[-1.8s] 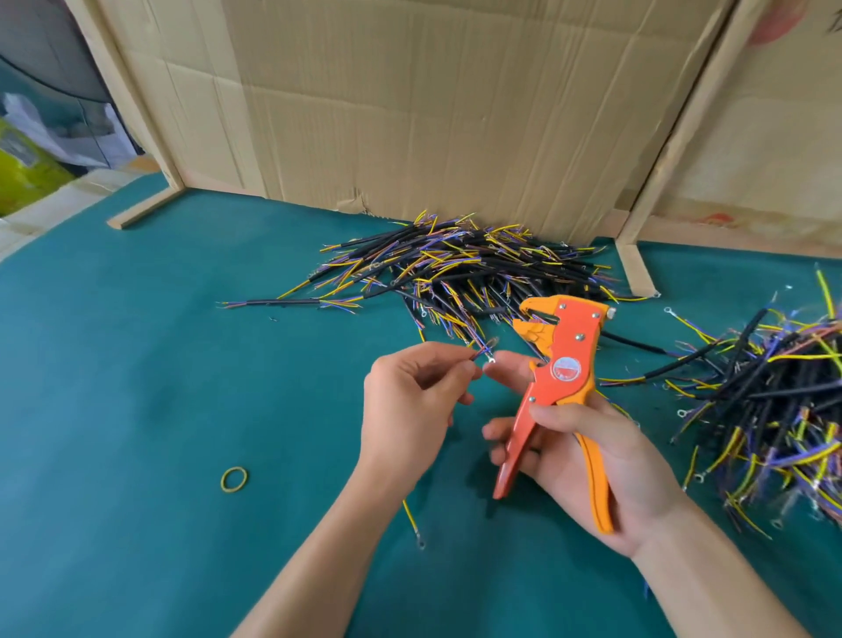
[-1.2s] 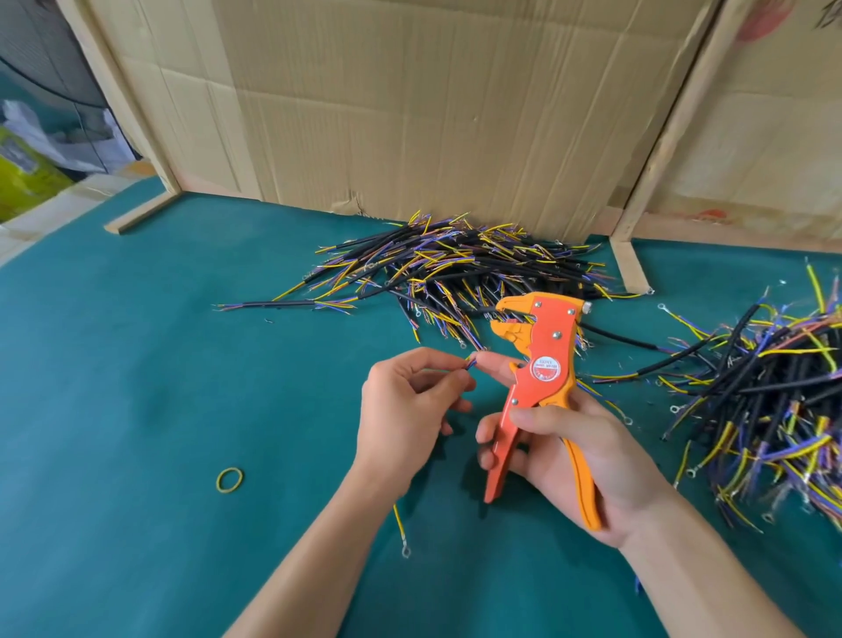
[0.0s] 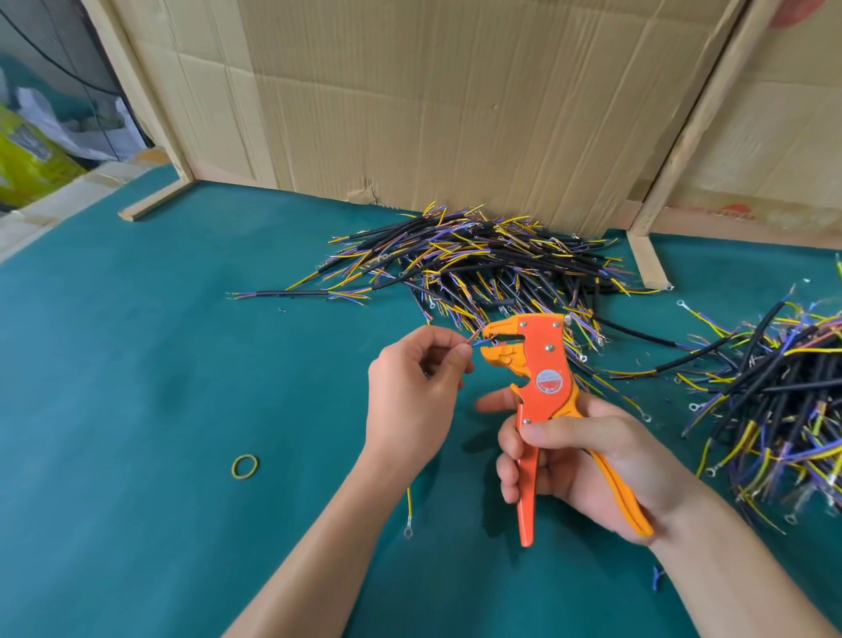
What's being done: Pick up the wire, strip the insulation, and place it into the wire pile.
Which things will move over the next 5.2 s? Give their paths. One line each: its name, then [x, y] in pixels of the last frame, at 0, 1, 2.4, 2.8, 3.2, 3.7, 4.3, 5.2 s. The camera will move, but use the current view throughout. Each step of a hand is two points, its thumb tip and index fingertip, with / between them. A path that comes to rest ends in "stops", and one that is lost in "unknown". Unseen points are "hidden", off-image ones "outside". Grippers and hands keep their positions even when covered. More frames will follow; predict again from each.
orange wire stripper: [547, 388] [558, 387] [548, 393] [551, 392] [549, 392] [550, 393] [573, 382] [590, 369]
black cable with colored wires: [434, 395] [437, 378] [440, 365] [442, 367] [441, 368] [442, 369] [455, 357] hidden
left hand: [458, 349]/[468, 354] [462, 354]/[474, 354] [453, 350]/[472, 344] [452, 352]/[469, 343] [448, 351]/[466, 342] [448, 353]/[468, 343] [465, 358]/[482, 348] [417, 285]/[422, 283]
right hand: [513, 437]/[475, 413] [512, 406]/[539, 428] [504, 425]/[505, 429] [503, 419]/[523, 435] [507, 431]/[514, 435] [505, 449]/[518, 438] [534, 434]/[522, 411] [561, 404]/[540, 353]

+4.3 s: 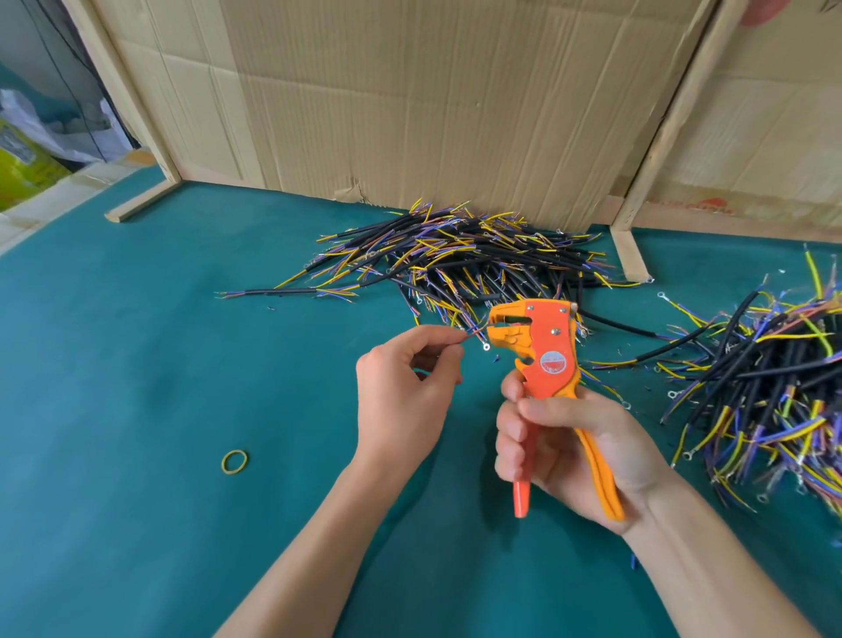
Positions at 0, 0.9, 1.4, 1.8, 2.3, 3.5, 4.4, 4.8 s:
orange wire stripper: [551, 370] [571, 359] [694, 341] [610, 341] [581, 350] [557, 356] [555, 362] [524, 385]
black cable with colored wires: [284, 292] [284, 292] [277, 295] [304, 280] [465, 451] [452, 434] [427, 420] [419, 423]
left hand: [450, 350]/[466, 340] [403, 281]/[408, 279] [315, 296]/[315, 298] [307, 280]/[308, 275] [482, 371]/[484, 376] [475, 373]/[479, 360] [455, 346]/[455, 349] [446, 341]/[448, 351]
right hand: [513, 420]/[504, 400] [542, 393]/[523, 345] [645, 349]/[666, 315] [587, 370]/[555, 323] [557, 395]/[518, 330] [543, 390]/[499, 348] [533, 378]/[498, 356] [502, 415]/[472, 400]

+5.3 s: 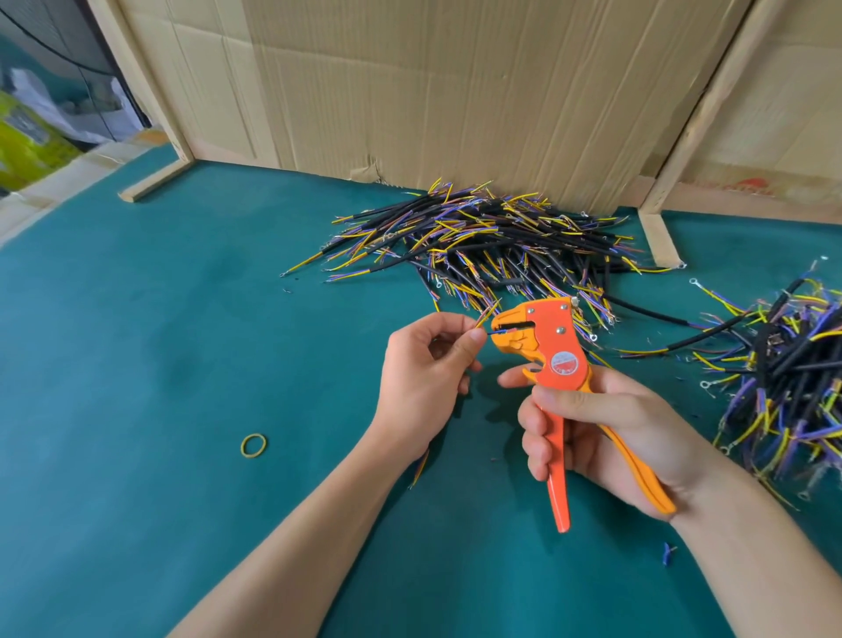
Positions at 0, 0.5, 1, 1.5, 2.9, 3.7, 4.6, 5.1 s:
orange wire stripper: [563, 371] [568, 369] [573, 360] [571, 362] [570, 373] [585, 364] [600, 359] [599, 357]
black cable with colored wires: [441, 408] [442, 408] [445, 399] [439, 407] [447, 355] [468, 386] outside outside
black cable with colored wires: hidden hidden hidden hidden hidden hidden [495, 301] [516, 332]
left hand: [476, 331]/[478, 340] [482, 335]/[483, 340] [475, 342]/[485, 332] [458, 342]/[467, 333] [470, 336]/[484, 333] [493, 302]/[507, 312] [506, 313]/[486, 325] [491, 412]/[488, 421]
right hand: [530, 399]/[496, 387] [533, 391]/[497, 382] [527, 392]/[496, 378] [546, 406]/[517, 370] [521, 401]/[518, 398] [549, 390]/[524, 377] [575, 381]/[533, 356] [577, 384]/[524, 361]

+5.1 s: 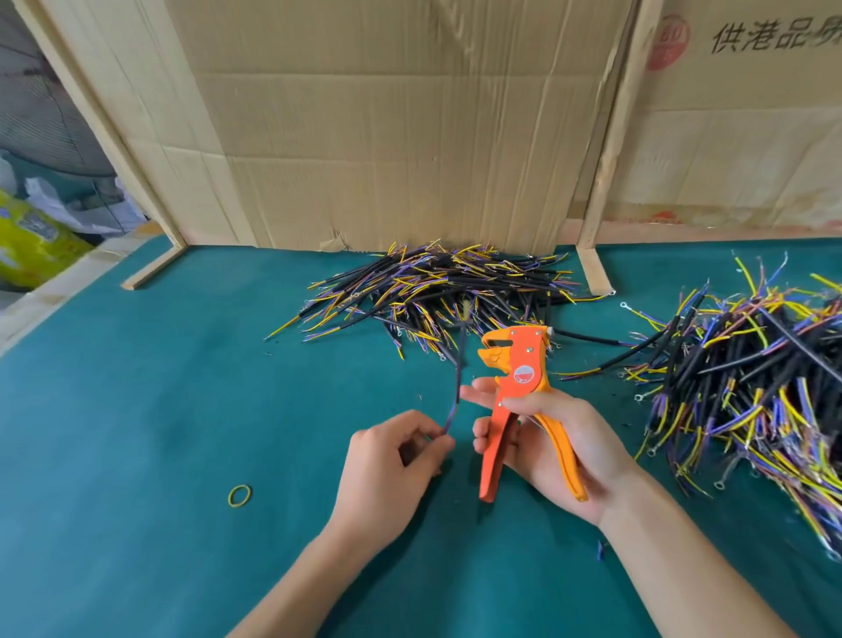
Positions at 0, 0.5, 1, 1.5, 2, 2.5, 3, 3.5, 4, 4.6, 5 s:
orange wire stripper: [522, 383] [581, 350] [490, 386] [497, 386] [476, 403] [482, 394] [481, 392] [479, 394] [482, 392] [482, 395] [483, 401]
black cable with colored wires: [459, 368] [498, 386] [428, 453] [423, 462] [417, 487] [418, 475] [414, 465] [407, 465] [409, 479] [396, 465] [384, 402]
left hand: [446, 442]/[442, 450] [453, 455]/[441, 467] [442, 414]/[447, 409] [440, 422]/[437, 409] [437, 401]/[440, 382] [431, 395]/[432, 379] [421, 390]/[403, 395] [418, 393]/[423, 396] [434, 394]/[438, 388] [414, 387]/[422, 392] [402, 380]/[414, 387]
right hand: [501, 407]/[467, 393] [562, 367]/[519, 343] [474, 419]/[434, 385] [481, 418]/[445, 384] [457, 432]/[423, 399] [463, 423]/[430, 394] [461, 419]/[432, 392] [459, 421]/[429, 391] [466, 417]/[434, 384] [465, 425]/[436, 392] [458, 398]/[438, 397]

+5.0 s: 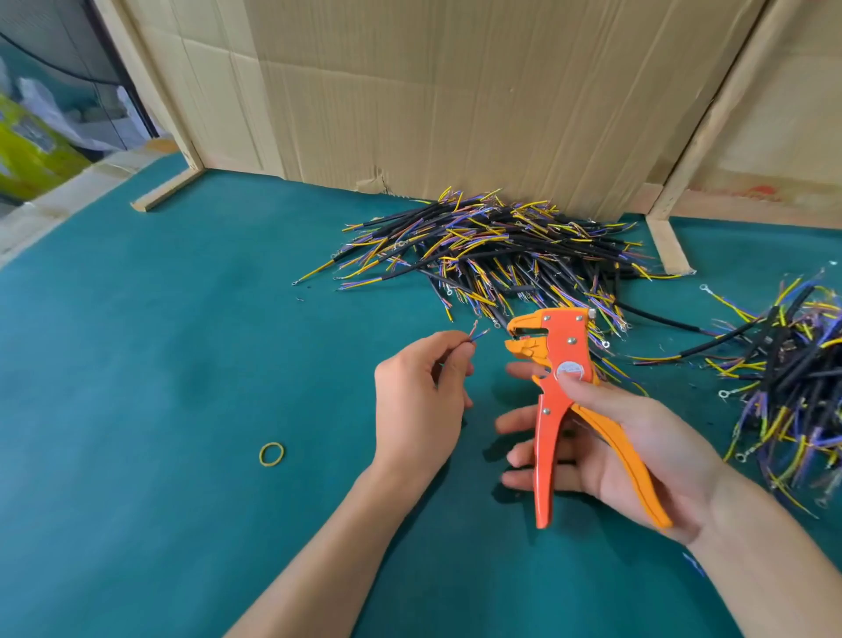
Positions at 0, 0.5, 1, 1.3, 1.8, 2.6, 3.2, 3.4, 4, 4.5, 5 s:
orange wire stripper: [568, 381] [562, 389] [569, 387] [583, 371] [568, 381] [576, 380] [578, 381] [576, 382] [592, 376] [620, 403] [631, 364]
black cable with colored wires: [439, 368] [451, 376] [452, 374] [457, 369] [447, 356] [447, 377] [444, 376] [443, 375] [461, 368] [723, 222] outside
left hand: [461, 346]/[478, 355] [473, 354]/[483, 366] [474, 356]/[489, 366] [478, 361]/[496, 364] [468, 351]/[471, 341] [469, 360]/[483, 350] [473, 358]/[484, 345] [474, 357]/[484, 344] [480, 363]/[488, 357] [732, 234]/[746, 233] [506, 270]/[483, 278]
right hand: [548, 377]/[504, 370] [530, 435]/[502, 418] [524, 419]/[546, 435] [530, 401]/[564, 415] [534, 428]/[515, 403] [542, 434]/[522, 405] [537, 429]/[535, 415] [536, 435]/[533, 415] [545, 422]/[551, 415] [583, 389]/[567, 377] [586, 379]/[565, 370]

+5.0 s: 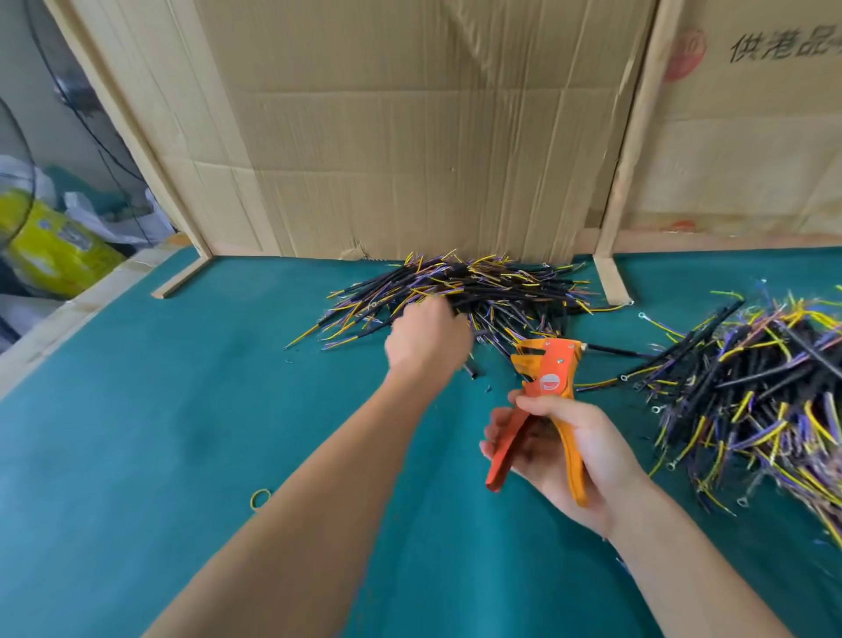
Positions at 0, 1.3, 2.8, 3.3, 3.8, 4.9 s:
orange wire stripper: [549, 391] [597, 360] [496, 404] [522, 385] [522, 385] [510, 392]
black cable with colored wires: hidden [518, 369] [448, 442] [438, 474] [427, 478] [406, 473]
left hand: [457, 319]/[441, 328] [465, 442]/[467, 452] [434, 384]/[453, 383] [466, 413]/[460, 402] [463, 414]/[454, 406] [446, 409]/[451, 402]
right hand: [510, 407]/[501, 401] [570, 376]/[535, 353] [481, 431]/[437, 421] [502, 410]/[466, 391] [500, 410]/[467, 389] [483, 419]/[454, 398]

